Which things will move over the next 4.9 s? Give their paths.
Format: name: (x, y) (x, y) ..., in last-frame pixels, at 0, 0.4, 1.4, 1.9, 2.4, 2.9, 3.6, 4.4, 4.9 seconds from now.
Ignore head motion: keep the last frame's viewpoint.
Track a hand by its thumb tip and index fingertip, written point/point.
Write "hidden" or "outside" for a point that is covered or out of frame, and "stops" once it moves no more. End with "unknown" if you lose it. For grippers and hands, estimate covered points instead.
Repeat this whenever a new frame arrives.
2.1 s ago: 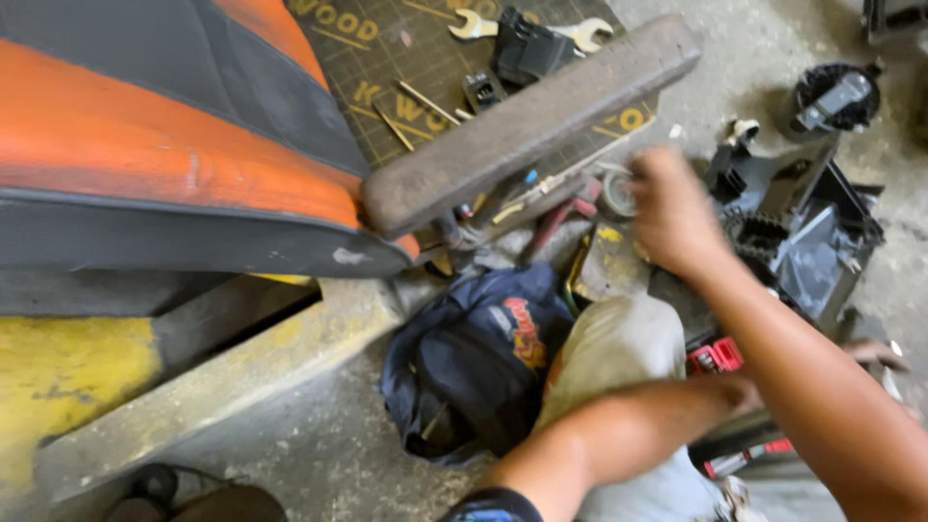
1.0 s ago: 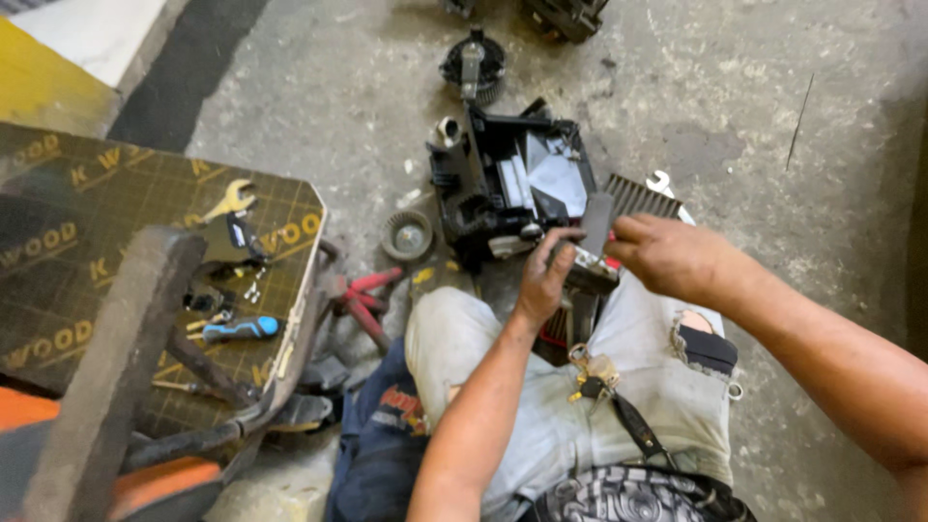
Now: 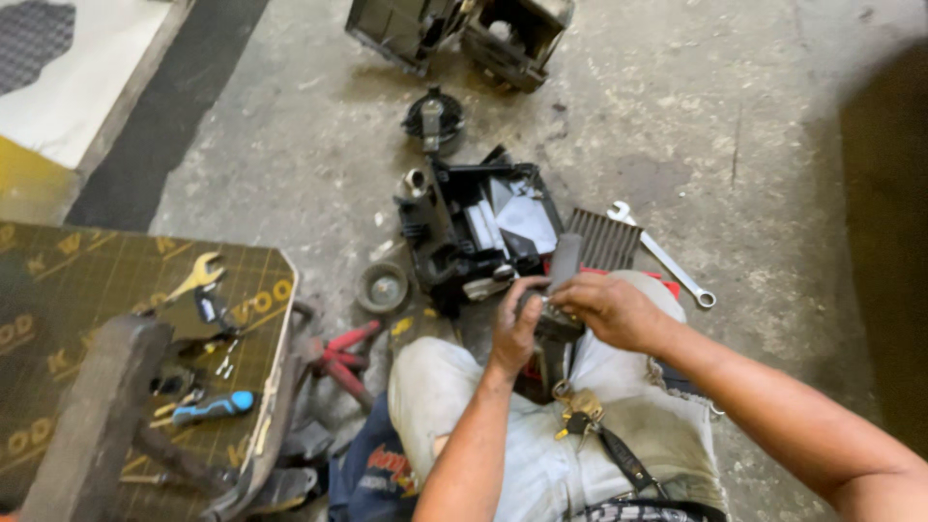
grey evaporator core with silver valve block: (560, 297) (553, 303) (567, 309) (563, 288) (562, 280) (555, 226) (498, 245) (558, 265) (534, 296)
long brass-coloured hex bit: hidden hidden hidden hidden hidden hidden hidden (666, 197) (551, 208)
left hand: (538, 300)/(547, 283) (524, 300)/(535, 284) (535, 305)/(545, 287) (520, 276)/(502, 262) (513, 267)/(496, 257) (542, 244)/(511, 232) (464, 288)/(428, 288) (536, 211)/(537, 211) (503, 216)/(514, 217)
right hand: (568, 313)/(555, 301) (546, 321)/(538, 305) (560, 313)/(561, 306) (700, 252)/(690, 265) (667, 371)/(677, 368) (642, 342)/(631, 319) (547, 343)/(540, 340) (655, 218)/(678, 177) (545, 222)/(559, 183)

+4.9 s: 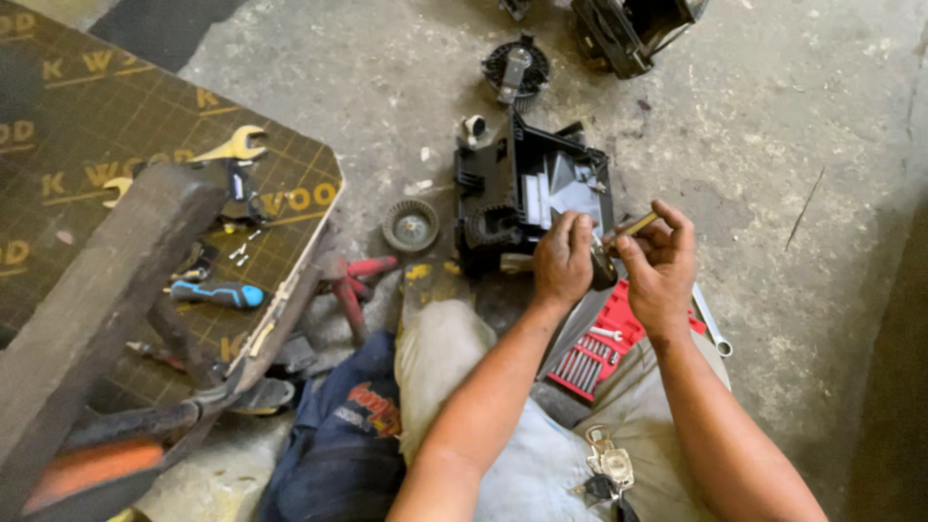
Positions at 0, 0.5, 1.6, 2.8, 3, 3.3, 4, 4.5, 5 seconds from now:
grey evaporator core with silver valve block: (583, 312) (587, 304) (603, 284) (634, 251) (598, 274) (597, 284) hidden hidden (591, 297)
left hand: (584, 217)/(590, 222) (591, 220)/(596, 225) (591, 222)/(595, 225) (630, 192)/(624, 194) (608, 185)/(604, 171) (610, 202)/(607, 192) (552, 269)/(557, 268) (566, 227)/(572, 236) (570, 235)/(576, 231)
right hand: (623, 239)/(655, 203) (639, 243)/(657, 223) (682, 231)/(677, 222) (636, 322)/(628, 305) (614, 222)/(610, 205) (505, 178)/(493, 167) (216, 300)/(196, 284) (283, 204)/(276, 183) (323, 174)/(339, 162)

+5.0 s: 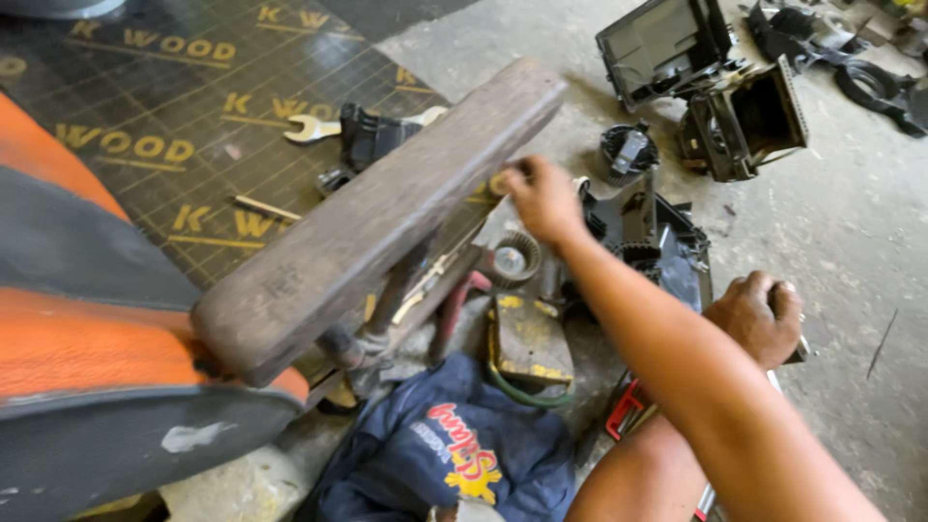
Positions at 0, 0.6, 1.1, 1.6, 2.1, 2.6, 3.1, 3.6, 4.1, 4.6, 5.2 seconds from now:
grey evaporator core with silver valve block: (790, 355) (778, 342) (768, 344) (773, 341) (778, 339) (767, 357) (771, 378) (770, 401) (767, 386) (777, 385) (778, 383)
long brass-coloured hex bit: hidden hidden hidden hidden hidden hidden (853, 305) (840, 308) (825, 306) (854, 301) (858, 295)
left hand: (783, 284)/(771, 285) (778, 269)/(763, 276) (786, 266)/(767, 273) (832, 259)/(806, 263) (792, 264)/(772, 274) (794, 275)/(779, 278) (794, 272)/(774, 278) (790, 281)/(779, 292) (793, 277)/(772, 282) (806, 276)/(785, 280) (807, 277)/(785, 281)
right hand: (507, 175)/(518, 171) (740, 171)/(768, 155) (869, 230)/(867, 223) (551, 231)/(503, 179) (920, 134)/outside (844, 276)/(837, 261) (861, 295)/(865, 283) (845, 300)/(844, 284) (835, 297)/(848, 264) (857, 299)/(871, 284) (841, 306)/(874, 264)

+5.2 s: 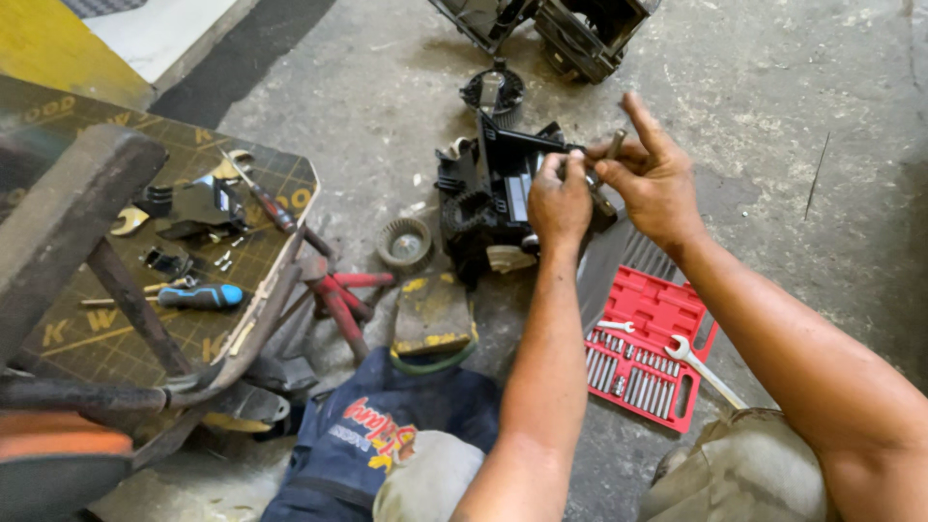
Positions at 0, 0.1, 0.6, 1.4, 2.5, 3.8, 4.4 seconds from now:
left hand: (576, 151)/(576, 161) (577, 150)/(578, 161) (577, 147)/(578, 161) (574, 150)/(574, 160) (568, 149)/(566, 159) (563, 149)/(565, 161) (558, 146)/(558, 157)
right hand: (600, 168)/(610, 115) (608, 159)/(615, 125) (623, 150)/(632, 130) (618, 150)/(615, 120) (615, 151)/(612, 128) (605, 156)/(614, 147) (599, 150)/(598, 123)

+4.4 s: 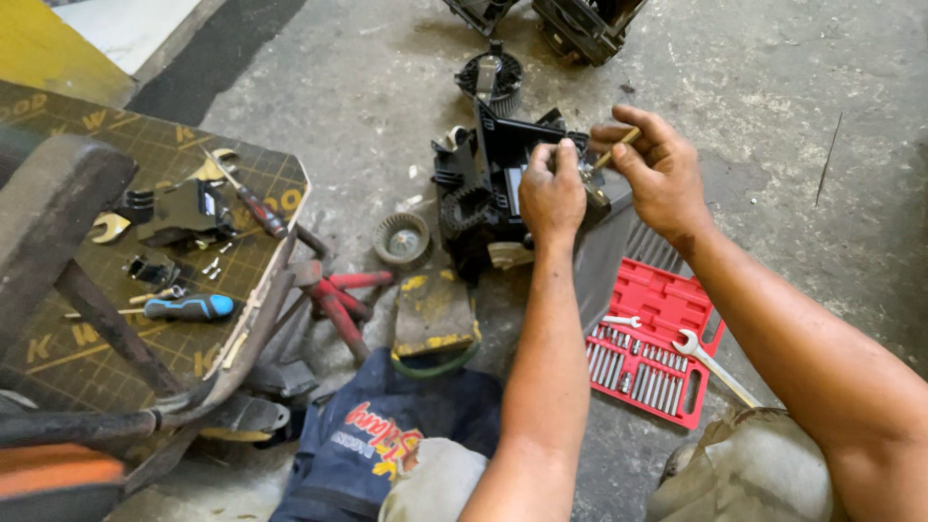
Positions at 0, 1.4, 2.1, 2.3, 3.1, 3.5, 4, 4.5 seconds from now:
long brass-coloured hex bit: (616, 148) (629, 155) (631, 151) (628, 156) (629, 152) (621, 157) (625, 163) (633, 159)
left hand: (567, 139)/(567, 150) (583, 144)/(582, 152) (584, 143)/(582, 152) (582, 143)/(580, 150) (583, 141)/(583, 152) (575, 140)/(575, 148) (575, 139)/(580, 151) (588, 139)/(592, 155)
right hand: (612, 144)/(611, 114) (624, 149)/(626, 116) (620, 152)/(622, 118) (621, 155)/(620, 117) (617, 149)/(617, 118) (615, 152)/(614, 125) (620, 158)/(608, 126) (633, 151)/(621, 129)

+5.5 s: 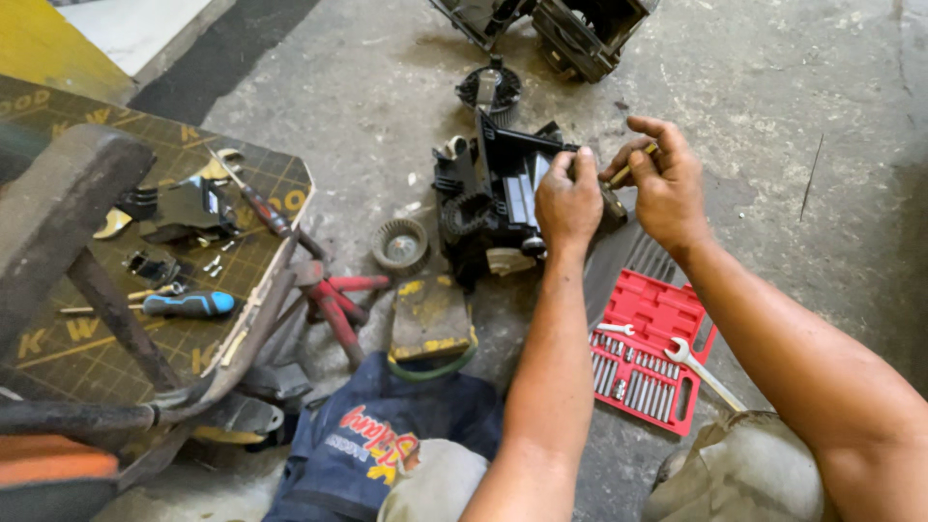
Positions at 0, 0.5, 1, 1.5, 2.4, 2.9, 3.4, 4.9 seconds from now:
long brass-coloured hex bit: (632, 162) (620, 166) (633, 164) (645, 152) (619, 176) (610, 166) (615, 157) (621, 161)
left hand: (585, 149)/(587, 162) (579, 149)/(582, 161) (590, 151)/(593, 164) (553, 151)/(558, 161) (572, 162)/(576, 172) (561, 163)/(564, 173) (573, 159)/(579, 168) (570, 156)/(575, 165)
right hand: (634, 155)/(627, 125) (622, 152)/(618, 141) (638, 146)/(633, 136) (657, 129)/(653, 118) (618, 170)/(621, 166) (608, 165)/(604, 149) (615, 167)/(618, 130) (616, 169)/(615, 143)

